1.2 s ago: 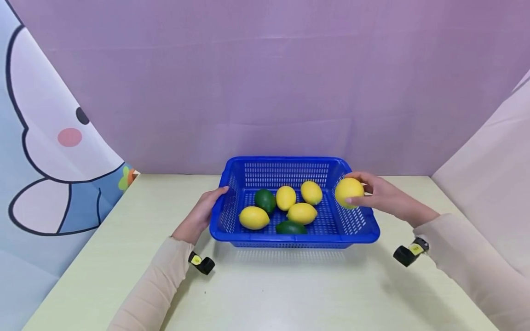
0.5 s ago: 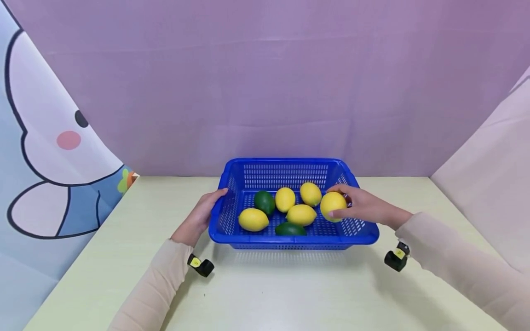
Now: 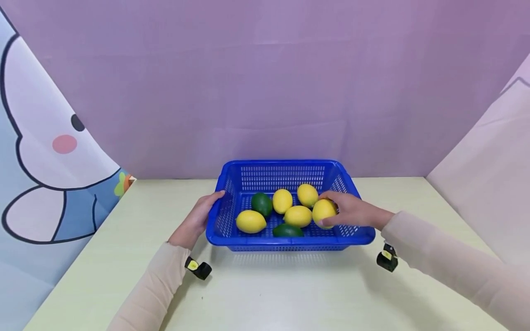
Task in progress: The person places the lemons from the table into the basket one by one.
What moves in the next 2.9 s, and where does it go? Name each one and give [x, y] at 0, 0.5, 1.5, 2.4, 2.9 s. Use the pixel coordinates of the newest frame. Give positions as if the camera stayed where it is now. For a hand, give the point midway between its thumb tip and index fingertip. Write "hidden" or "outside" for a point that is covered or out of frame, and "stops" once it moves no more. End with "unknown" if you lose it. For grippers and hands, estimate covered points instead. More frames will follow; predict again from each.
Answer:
yellow lemon: [325, 213] [322, 220] [322, 225] [329, 226] [332, 228]
right hand: [316, 214] [314, 221] [314, 226] [317, 218] [328, 202]

